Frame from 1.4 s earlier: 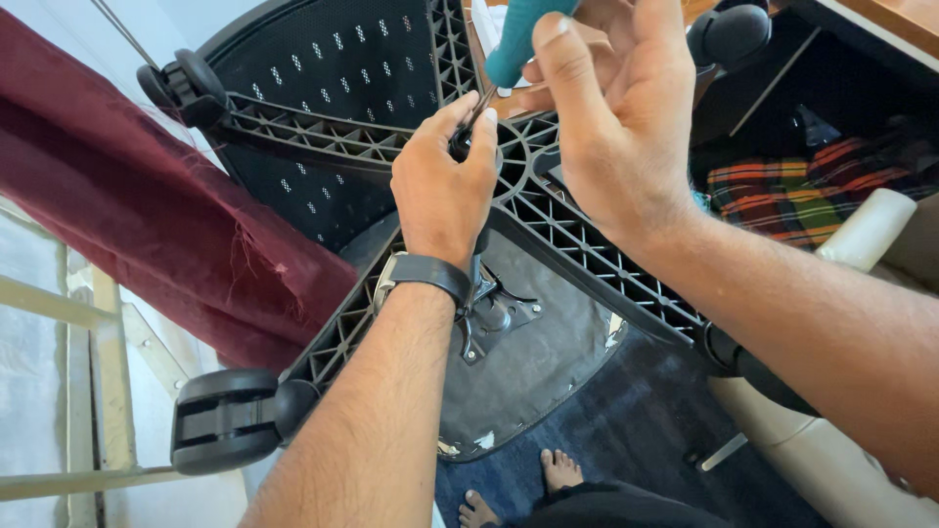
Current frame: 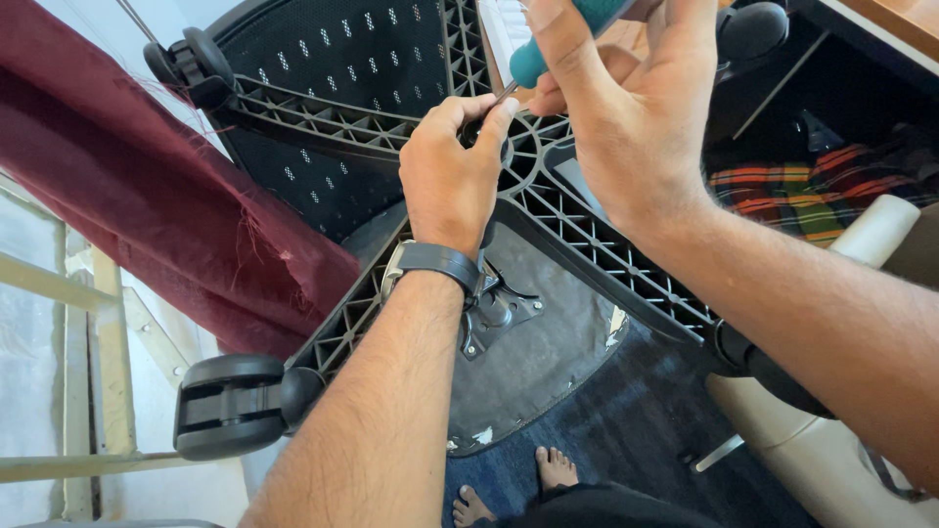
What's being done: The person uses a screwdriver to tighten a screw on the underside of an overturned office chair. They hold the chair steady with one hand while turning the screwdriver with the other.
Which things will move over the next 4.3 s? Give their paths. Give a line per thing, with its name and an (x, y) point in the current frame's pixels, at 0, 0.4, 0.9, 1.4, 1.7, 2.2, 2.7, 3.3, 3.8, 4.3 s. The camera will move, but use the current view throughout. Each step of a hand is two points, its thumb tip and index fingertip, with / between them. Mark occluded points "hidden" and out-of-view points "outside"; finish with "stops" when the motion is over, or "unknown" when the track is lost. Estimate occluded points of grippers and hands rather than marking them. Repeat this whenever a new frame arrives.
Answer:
teal and grey screwdriver: (540, 50) (529, 45) (542, 29) (546, 28) (546, 31) (540, 37) (555, 37) (556, 29) (550, 29) (563, 38)
right hand: (551, 24)/outside (559, 13)/outside (539, 24)/outside (555, 11)/outside (556, 13)/outside (551, 22)/outside (566, 23)/outside (562, 15)/outside (570, 25)/outside (603, 17)/outside

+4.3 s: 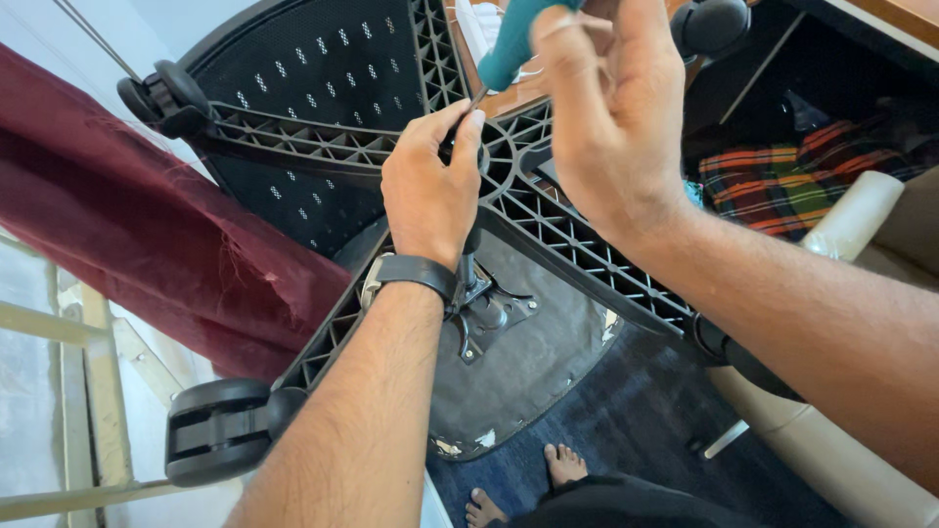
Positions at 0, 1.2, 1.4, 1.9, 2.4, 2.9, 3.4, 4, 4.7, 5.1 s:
teal and grey screwdriver: (511, 47) (499, 52) (502, 59) (508, 60) (490, 51) (489, 63) (497, 69) (515, 120) (508, 137) (488, 121)
left hand: (475, 114)/(462, 102) (467, 119)/(457, 113) (468, 122)/(455, 112) (472, 118)/(460, 103) (470, 114)/(455, 99) (471, 115)/(459, 107) (473, 123)/(462, 113) (472, 132)/(463, 119) (458, 135)/(451, 114) (467, 133)/(452, 115)
right hand: (546, 24)/outside (488, 78)/outside (490, 78)/(506, 7) (478, 88)/(542, 2) (498, 67)/(520, 20) (496, 86)/(504, 39) (481, 108)/(530, 36) (520, 153)/(542, 84) (484, 149)/(491, 120) (495, 130)/(496, 94)

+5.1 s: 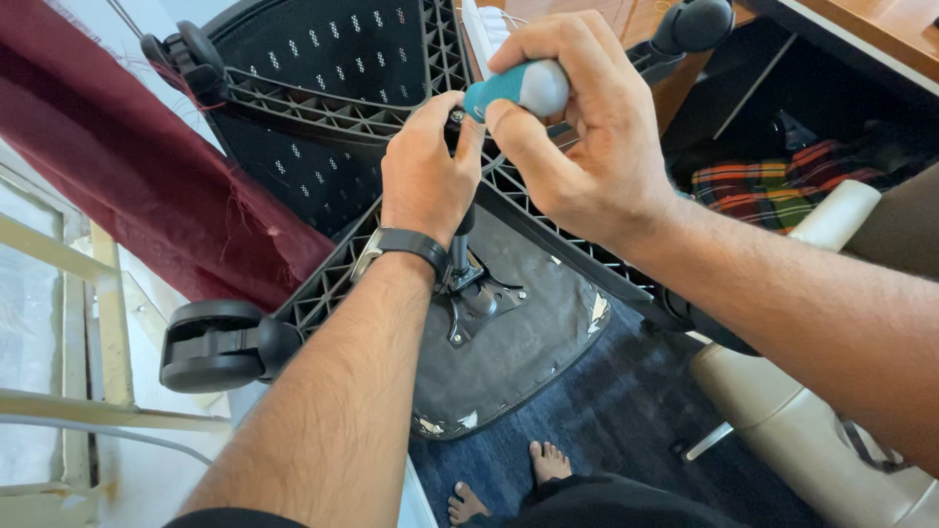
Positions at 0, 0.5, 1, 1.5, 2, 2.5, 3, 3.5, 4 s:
teal and grey screwdriver: (503, 94) (530, 97) (529, 96) (530, 126) (543, 107) (532, 100) (543, 98) stops
right hand: (509, 104)/(513, 68) (536, 79)/(572, 60) (543, 120)/(548, 72) (553, 163)/(524, 132) (519, 101)/(556, 66) (551, 129)/(542, 86) (524, 91)/(563, 67) (563, 125)/(544, 88) (521, 90)/(568, 64)

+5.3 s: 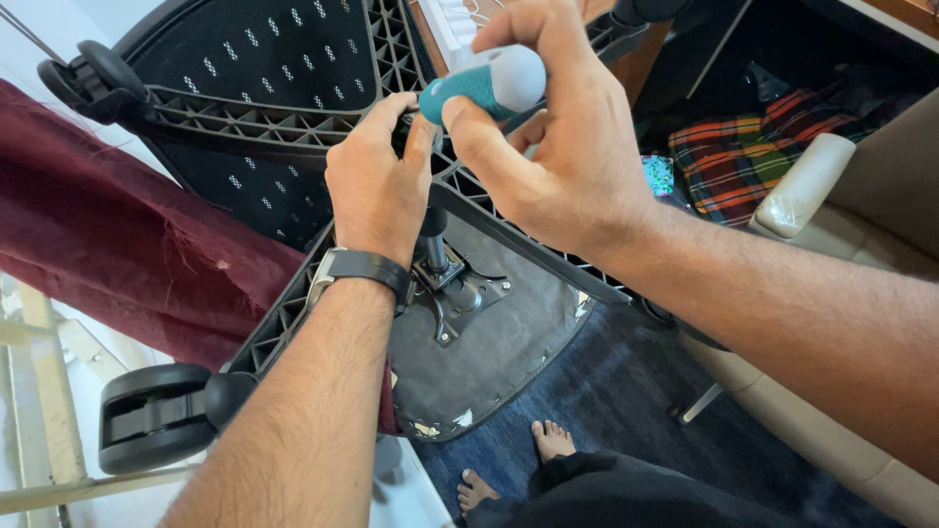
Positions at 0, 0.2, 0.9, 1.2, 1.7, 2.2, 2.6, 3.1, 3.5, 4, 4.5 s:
teal and grey screwdriver: (469, 91) (473, 102) (469, 102) (474, 119) (473, 95) (471, 117) (479, 99) (467, 78) (465, 88) (462, 97) (483, 95)
left hand: (429, 114)/(415, 93) (428, 117)/(408, 98) (430, 106)/(403, 76) (426, 117)/(416, 97) (430, 114)/(411, 94) (428, 119)/(409, 98) (427, 121)/(408, 107) (428, 112)/(414, 91) (423, 116)/(405, 94) (430, 122)/(407, 108) (432, 111)/(419, 92)
right hand: (472, 114)/(497, 52) (495, 120)/(479, 84) (472, 122)/(469, 71) (445, 115)/(470, 92) (484, 112)/(492, 57) (490, 73)/(507, 58) (503, 106)/(505, 65) (473, 64)/(484, 28) (505, 116)/(474, 50) (447, 112)/(493, 58) (518, 59)/(525, 33)

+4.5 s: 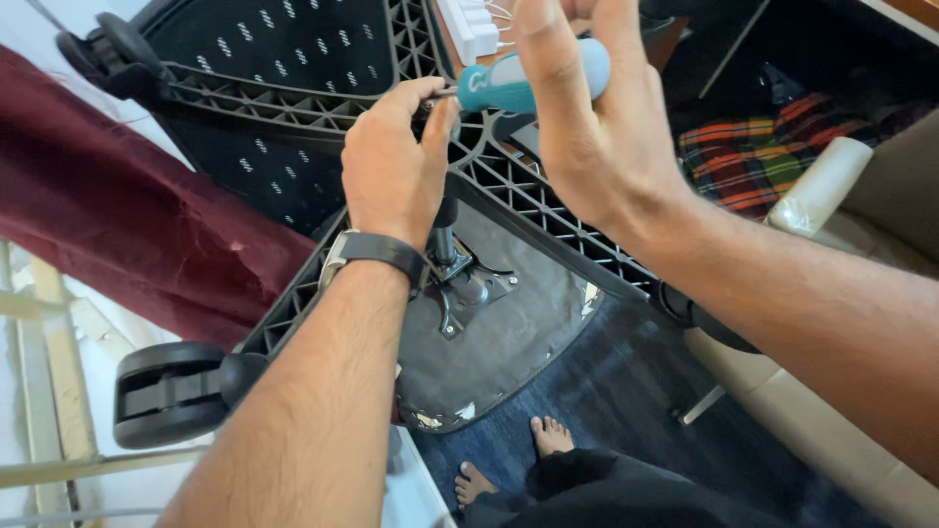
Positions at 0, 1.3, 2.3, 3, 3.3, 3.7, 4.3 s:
teal and grey screwdriver: (508, 84) (503, 79) (471, 100) (452, 85) (449, 103) (455, 142) (514, 74)
left hand: (452, 100)/(439, 80) (444, 104)/(431, 94) (443, 112)/(439, 94) (433, 111)/(424, 93) (439, 116)/(427, 91) (437, 121)/(426, 103) (429, 114)/(410, 91)
right hand: (547, 47)/(553, 22) (519, 109)/(507, 45) (495, 64)/(513, 62) (396, 79)/(455, 38) (431, 127)/(453, 58) (477, 172)/(446, 125) (514, 57)/(519, 62)

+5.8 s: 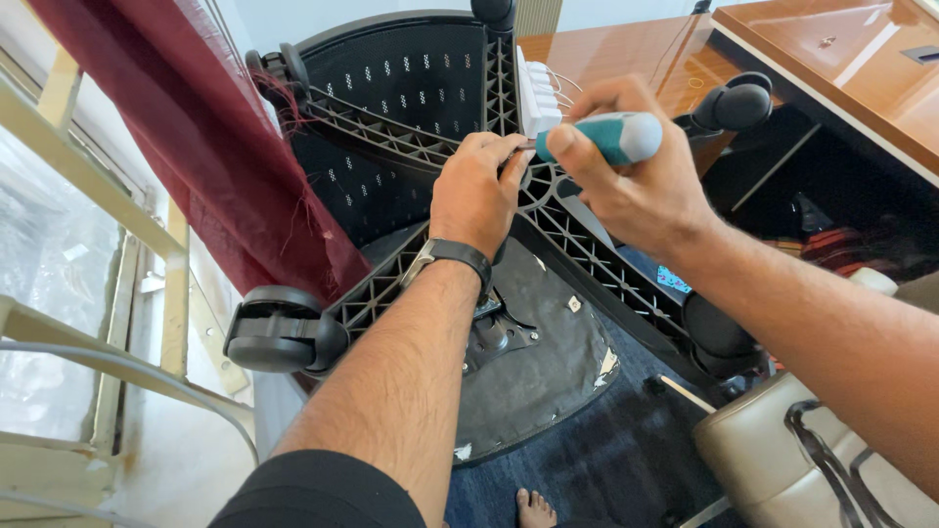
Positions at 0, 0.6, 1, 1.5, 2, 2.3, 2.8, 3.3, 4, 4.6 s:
teal and grey screwdriver: (587, 141) (592, 139) (577, 146) (592, 138) (598, 139) (598, 154) (617, 136) (618, 137) (596, 162) (600, 159)
right hand: (553, 141)/(574, 120) (559, 144)/(603, 113) (560, 170)/(573, 127) (564, 156)/(599, 119) (574, 152)/(621, 118) (581, 178)/(593, 135) (600, 150)/(633, 106) (617, 156)/(644, 111) (604, 189)/(612, 139) (598, 184)/(613, 139)

